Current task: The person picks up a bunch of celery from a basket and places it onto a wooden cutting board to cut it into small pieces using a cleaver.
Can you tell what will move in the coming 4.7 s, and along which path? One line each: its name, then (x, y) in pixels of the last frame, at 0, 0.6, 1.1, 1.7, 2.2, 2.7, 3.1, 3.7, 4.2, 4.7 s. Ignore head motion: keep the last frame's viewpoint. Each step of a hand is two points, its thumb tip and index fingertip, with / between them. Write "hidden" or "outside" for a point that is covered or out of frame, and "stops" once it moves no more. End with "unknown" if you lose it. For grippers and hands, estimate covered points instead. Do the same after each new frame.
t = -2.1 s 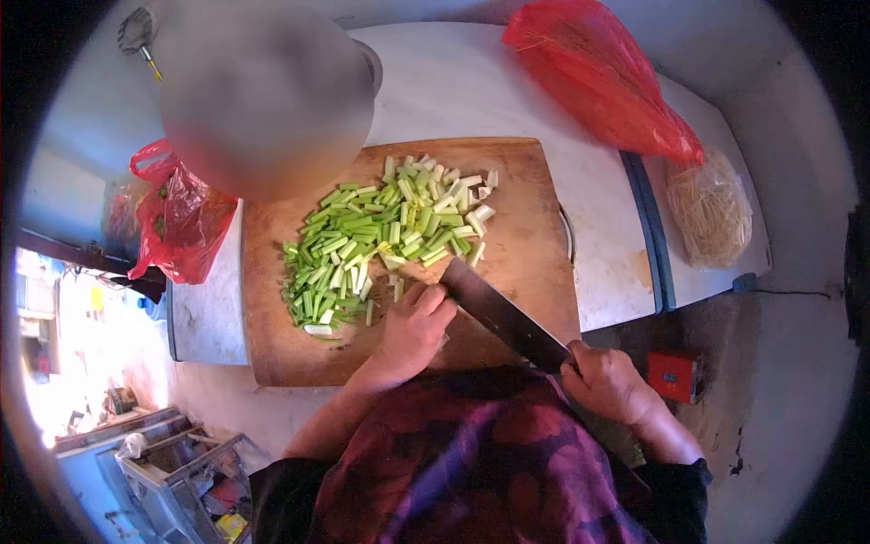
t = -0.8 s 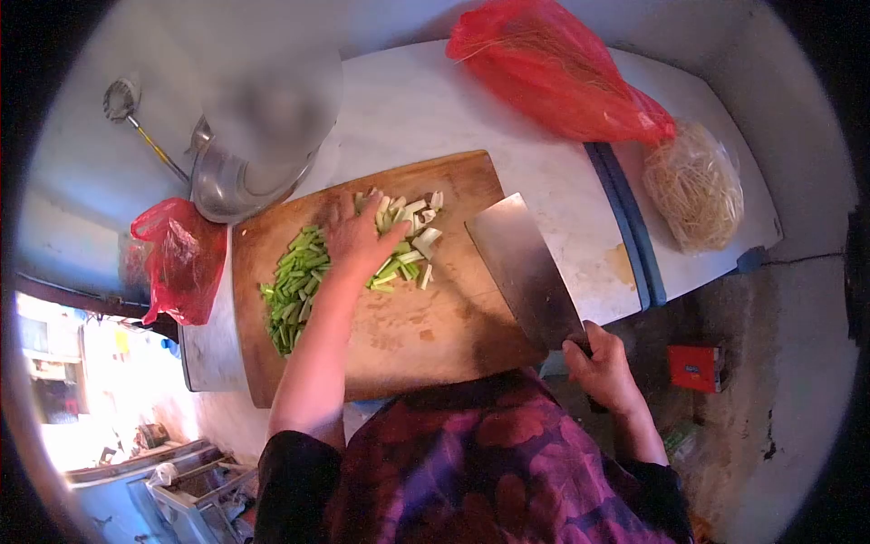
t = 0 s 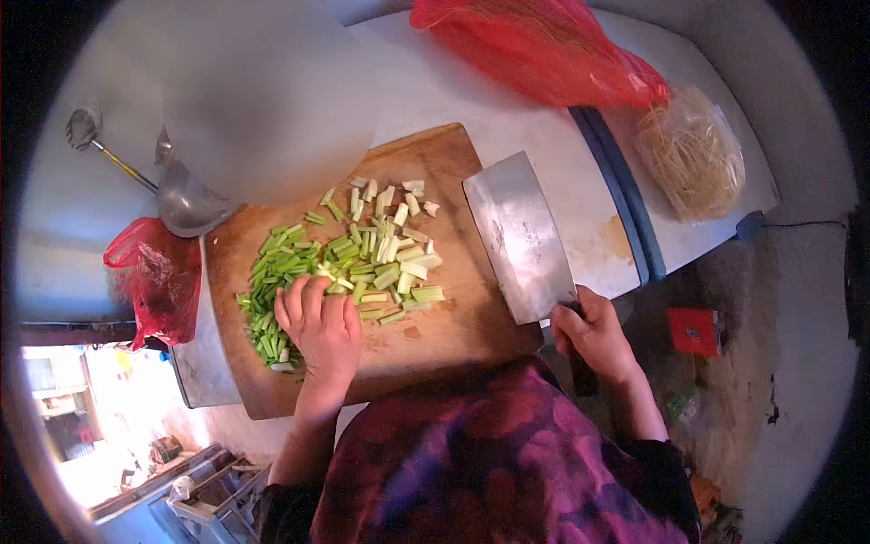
steel cleaver with wooden handle: (523, 249) (512, 256) (448, 332) (441, 347) (476, 174) (442, 192) stops
pale celery piece: hidden hidden hidden hidden hidden (388, 282) (393, 310) (387, 359) (363, 363) (358, 356)
left hand: (350, 299)/(344, 302) (382, 324)/(383, 320) (387, 351)/(388, 344) (394, 352)/(394, 347) (422, 276)/(421, 269) (386, 285)/(388, 275) (388, 311)/(384, 306) (380, 350)/(375, 346) (361, 365)/(356, 358) (355, 366)/(345, 362)
right hand: (555, 309)/(558, 316) (554, 321)/(556, 325) (530, 376)/(537, 361) (509, 376)/(516, 369) (537, 248)/(544, 226) (474, 250)/(478, 242) (402, 309)/(405, 300) (386, 345)/(386, 351) (372, 366)/(375, 358) (353, 356)/(362, 362)

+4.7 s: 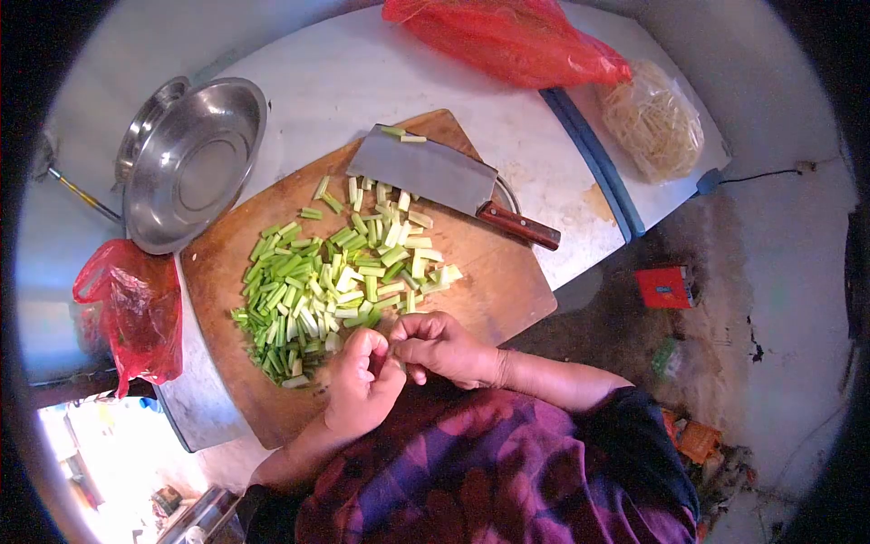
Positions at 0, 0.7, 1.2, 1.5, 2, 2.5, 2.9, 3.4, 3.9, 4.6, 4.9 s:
steel cleaver with wooden handle: (435, 174) (436, 175) (492, 154) (462, 315) (445, 329) (537, 233) (530, 240) (515, 242) (496, 276) (516, 251) (519, 245)
pale celery piece: (391, 347) (401, 329) (411, 327) (413, 323) hidden hidden hidden hidden hidden hidden hidden
left hand: (389, 360)/(380, 357) (398, 352)/(399, 346) (411, 352)/(410, 340) (415, 346)/(413, 339) (413, 347)/(411, 338) (454, 288)/(447, 268) (326, 296)/(318, 286) (418, 292)/(423, 280) (424, 296)/(427, 284) (378, 294)/(376, 289) (334, 265)/(340, 249)
right hand: (387, 348)/(398, 353) (500, 225)/(496, 197) (566, 241)/(562, 217) (558, 332)/(545, 316) (534, 333)/(525, 322) (586, 294)/(590, 291) (571, 292)/(573, 291) (575, 290)/(577, 287) (569, 304)/(565, 287) (577, 294)/(583, 288) (574, 292)/(582, 287)

